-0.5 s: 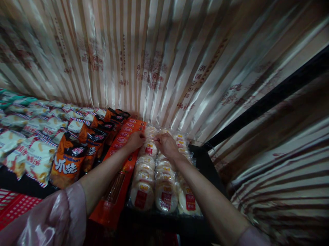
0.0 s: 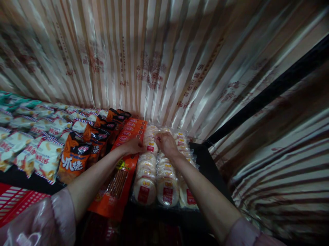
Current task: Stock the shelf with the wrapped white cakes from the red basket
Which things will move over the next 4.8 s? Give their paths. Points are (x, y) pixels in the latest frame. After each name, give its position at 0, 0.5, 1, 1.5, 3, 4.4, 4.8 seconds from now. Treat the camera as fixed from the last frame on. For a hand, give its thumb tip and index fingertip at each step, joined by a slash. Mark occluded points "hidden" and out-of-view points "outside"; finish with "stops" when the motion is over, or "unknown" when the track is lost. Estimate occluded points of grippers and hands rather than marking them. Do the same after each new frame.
left hand: (148, 150)/(141, 153) (146, 147)/(144, 151) (145, 146)/(146, 148) (141, 156)/(139, 158) (139, 163)/(138, 164) (140, 160)/(139, 160) (137, 171)/(137, 167)
right hand: (156, 140)/(155, 140) (156, 141)/(154, 141) (158, 147)/(156, 150) (157, 146)/(156, 147) (156, 157)/(155, 158) (153, 164)/(153, 164) (152, 176)/(153, 174)

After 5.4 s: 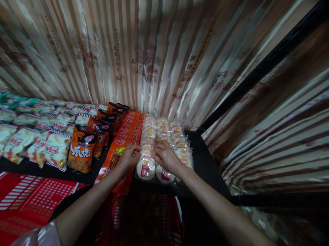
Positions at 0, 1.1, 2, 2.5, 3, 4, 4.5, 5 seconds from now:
left hand: (140, 154)/(141, 151) (158, 119)/(159, 120) stops
right hand: (152, 155)/(154, 157) (176, 118)/(173, 118) (170, 118)/(170, 119) (171, 117)/(171, 119) (171, 118)/(170, 119) (172, 121)/(170, 124) (173, 120)/(171, 120) (173, 120)/(170, 120)

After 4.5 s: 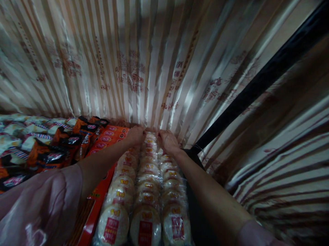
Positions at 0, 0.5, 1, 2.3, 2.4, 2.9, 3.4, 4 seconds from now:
left hand: (144, 135)/(145, 135) (144, 134)/(145, 135) (143, 134)/(144, 135) (143, 139)/(144, 140) (144, 139)/(144, 140) (143, 139)/(144, 140) (143, 139)/(143, 140) (144, 141)/(144, 143)
right hand: (159, 136)/(157, 137) (159, 137)/(157, 136) (155, 144)/(154, 146) (157, 141)/(156, 143) (157, 142)/(156, 143) (155, 146)/(154, 148) (153, 153)/(151, 155) (155, 150)/(153, 152)

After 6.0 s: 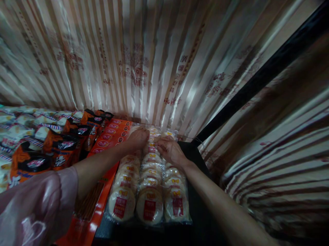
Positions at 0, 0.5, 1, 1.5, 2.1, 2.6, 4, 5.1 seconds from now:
left hand: (147, 137)/(147, 138) (146, 137)/(146, 138) (146, 138)/(147, 139) (150, 142)/(148, 144) (148, 145)/(148, 146) (148, 145)/(148, 145) (148, 145)/(148, 146) (146, 148)/(144, 149)
right hand: (156, 146)/(156, 149) (155, 150)/(155, 151) (156, 148)/(155, 150) (157, 146)/(155, 149) (157, 145)/(156, 147) (156, 157)/(157, 160) (156, 153)/(155, 155) (157, 152)/(156, 155)

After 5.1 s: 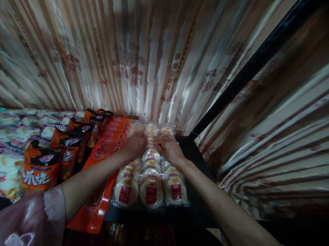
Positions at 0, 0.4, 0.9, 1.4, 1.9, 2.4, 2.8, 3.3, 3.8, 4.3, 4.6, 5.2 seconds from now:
left hand: (146, 143)/(145, 144) (146, 144)/(145, 144) (146, 144)/(145, 143) (145, 143)/(144, 143) (145, 143)/(144, 144) (145, 143)/(146, 144) (146, 151)/(145, 150) stops
right hand: (156, 146)/(156, 148) (156, 147)/(156, 148) (157, 155)/(157, 156) (158, 157)/(158, 159) (158, 154)/(158, 156) (158, 152)/(158, 155) (158, 152)/(158, 155) (158, 154)/(157, 154) (152, 166)/(153, 168) (155, 163)/(156, 167) (155, 163)/(153, 164) (154, 162)/(152, 162)

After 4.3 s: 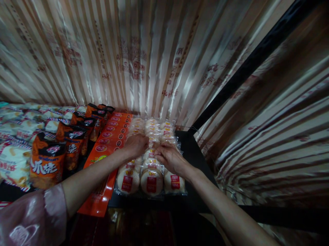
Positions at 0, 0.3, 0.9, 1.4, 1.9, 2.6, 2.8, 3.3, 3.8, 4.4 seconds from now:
left hand: (146, 145)/(146, 146) (146, 145)/(146, 146) (146, 145)/(146, 146) (146, 145)/(146, 145) (148, 149)/(146, 151) (148, 150)/(146, 151) (148, 150)/(146, 151) (149, 149)/(146, 151) (148, 149)/(146, 151) (152, 153)/(150, 154)
right hand: (156, 155)/(157, 159) (156, 156)/(154, 156) (155, 154)/(153, 155) (155, 154)/(154, 154) (153, 154)/(154, 154) (156, 154)/(154, 152) (158, 160)/(157, 162) (157, 164)/(157, 166) (159, 161)/(160, 165) (158, 161)/(160, 164)

